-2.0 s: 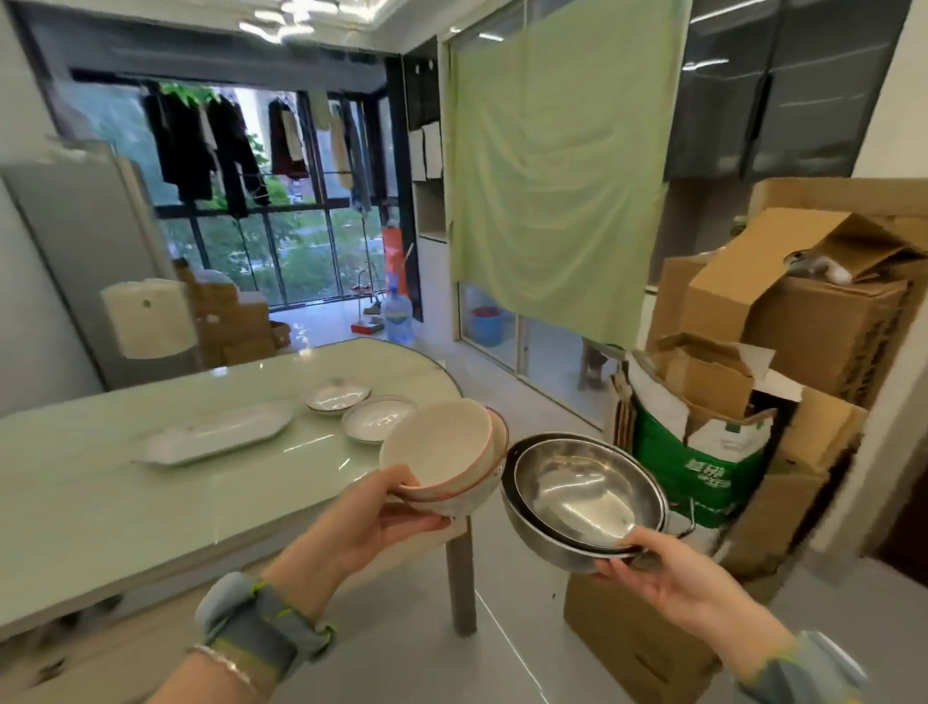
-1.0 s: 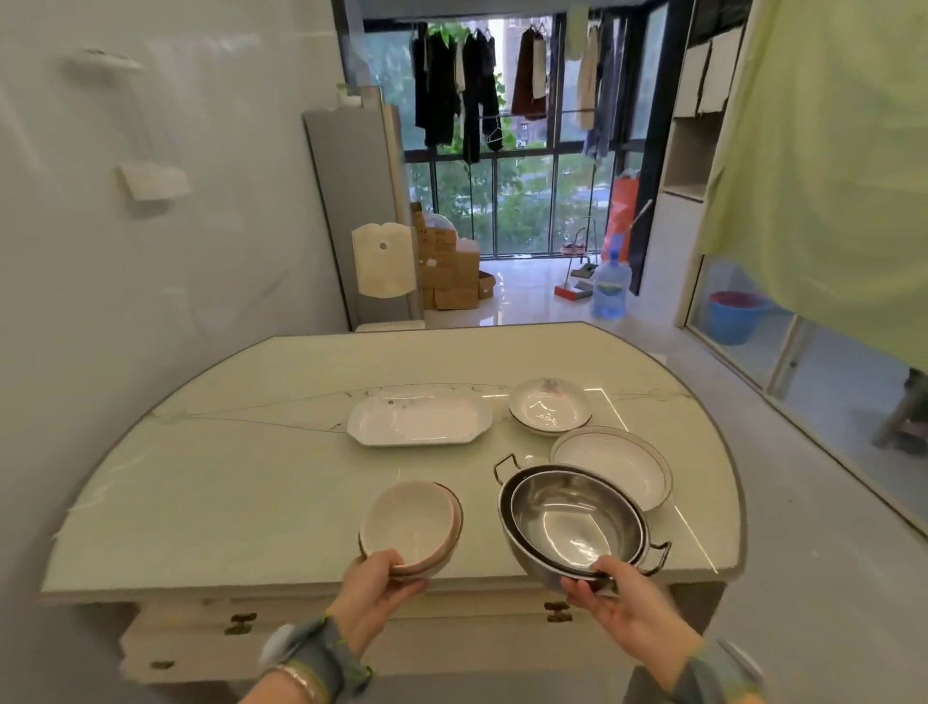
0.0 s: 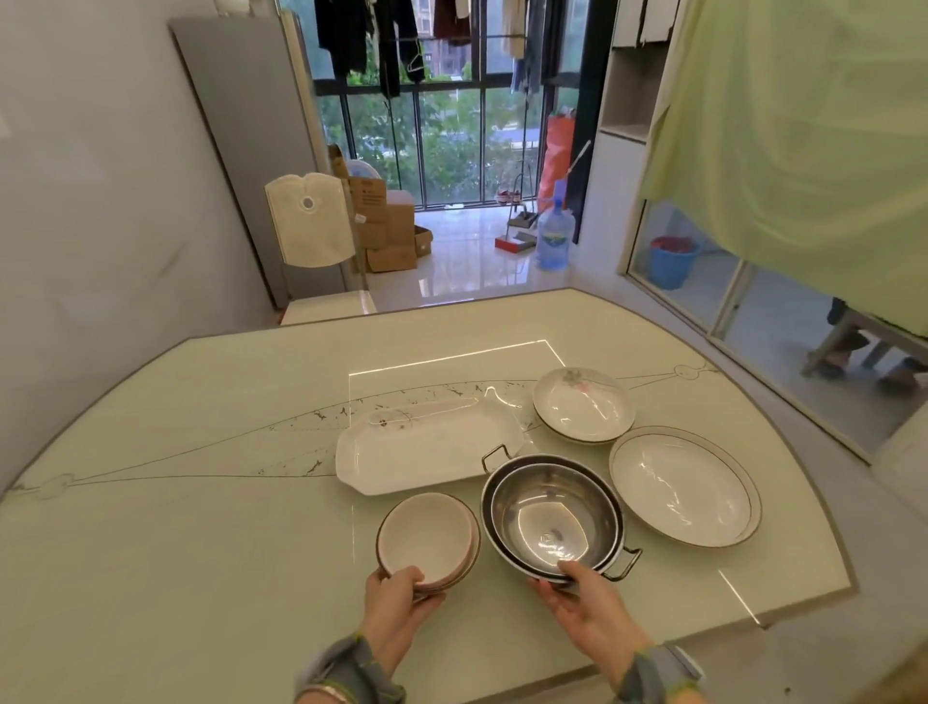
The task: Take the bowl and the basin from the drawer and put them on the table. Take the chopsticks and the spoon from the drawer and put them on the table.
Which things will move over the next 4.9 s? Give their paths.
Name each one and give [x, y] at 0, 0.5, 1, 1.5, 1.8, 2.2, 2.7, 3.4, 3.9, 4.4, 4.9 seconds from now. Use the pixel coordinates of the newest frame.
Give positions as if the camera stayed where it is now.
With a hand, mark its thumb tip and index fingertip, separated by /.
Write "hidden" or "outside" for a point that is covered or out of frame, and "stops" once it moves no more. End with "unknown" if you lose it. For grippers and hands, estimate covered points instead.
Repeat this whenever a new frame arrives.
stack of ceramic bowls: [428, 541] [431, 550] [473, 646] hidden hidden hidden hidden hidden hidden hidden hidden
left hand: [421, 582]/[407, 566] [418, 562]/[407, 574] outside outside unknown
right hand: [548, 568]/[549, 562] [569, 584]/[568, 581] outside unknown

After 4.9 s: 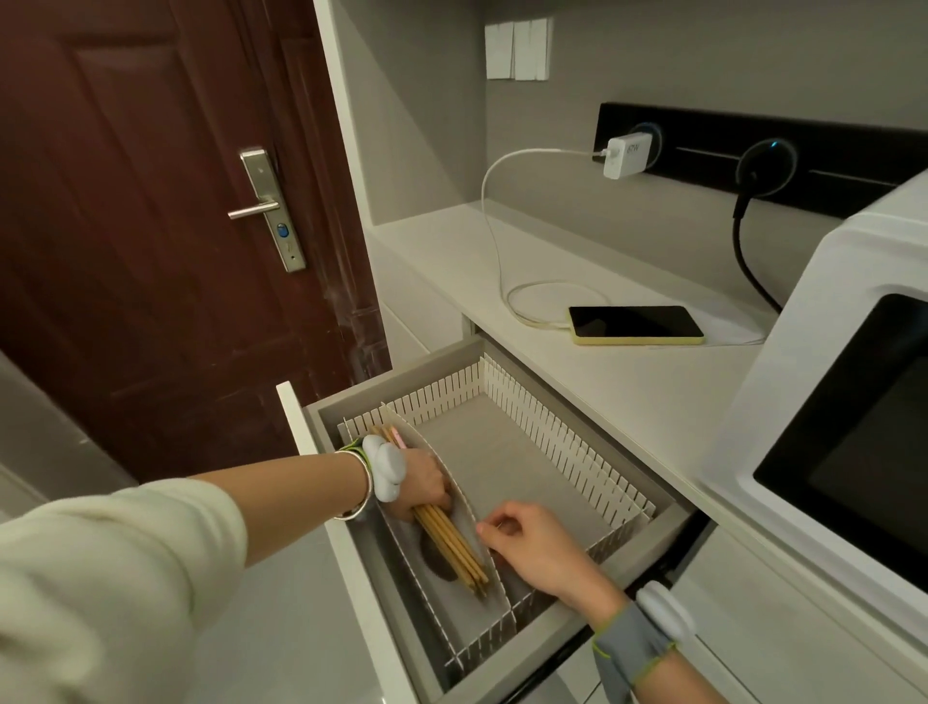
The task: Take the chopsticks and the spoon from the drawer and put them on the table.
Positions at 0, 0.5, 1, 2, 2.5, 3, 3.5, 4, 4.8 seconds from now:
bundle of wooden chopsticks: [431, 515] [423, 444] [348, 367] [171, 392] [112, 364] [222, 382] [200, 403] [291, 385] [409, 351]
metal spoon: hidden hidden [431, 401] [344, 413] [338, 383] [294, 363] [247, 372] [322, 351] [434, 323]
white drawer with wire basket: [473, 515] [473, 515] [473, 515] [473, 515] [473, 515] [473, 515] [479, 483] [517, 473] [554, 428]
left hand: [427, 509]/[441, 499] [424, 449]/[424, 447] [386, 322]/[378, 354] [278, 353]/[273, 394] [192, 335]/[191, 351] [287, 361]/[298, 376] [261, 389]/[254, 407] [339, 364]/[330, 386] [448, 335]/[447, 351]
right hand: [473, 518]/[473, 522] [503, 490]/[484, 507] [480, 443]/[448, 447] [376, 403]/[332, 406] [392, 365]/[371, 374] [275, 315]/[294, 350] [282, 474]/[302, 441] [373, 424]/[415, 369] [485, 362]/[530, 345]

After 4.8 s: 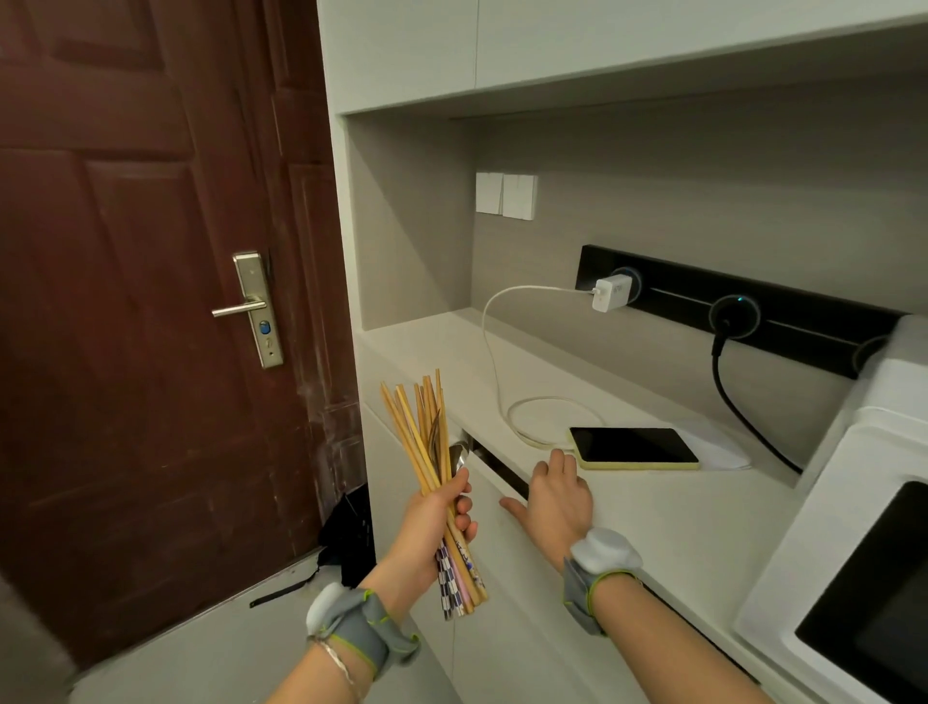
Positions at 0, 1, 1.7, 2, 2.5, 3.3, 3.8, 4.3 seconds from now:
bundle of wooden chopsticks: [436, 491] [339, 511] outside hidden hidden hidden hidden hidden
metal spoon: [458, 457] [362, 473] outside hidden hidden hidden hidden hidden
white drawer with wire basket: [566, 559] [566, 567] outside outside hidden hidden hidden hidden
left hand: [471, 470]/[472, 488] [382, 489]/[375, 511] outside unknown
right hand: [498, 490]/[539, 471] [527, 487]/[542, 467] outside unknown

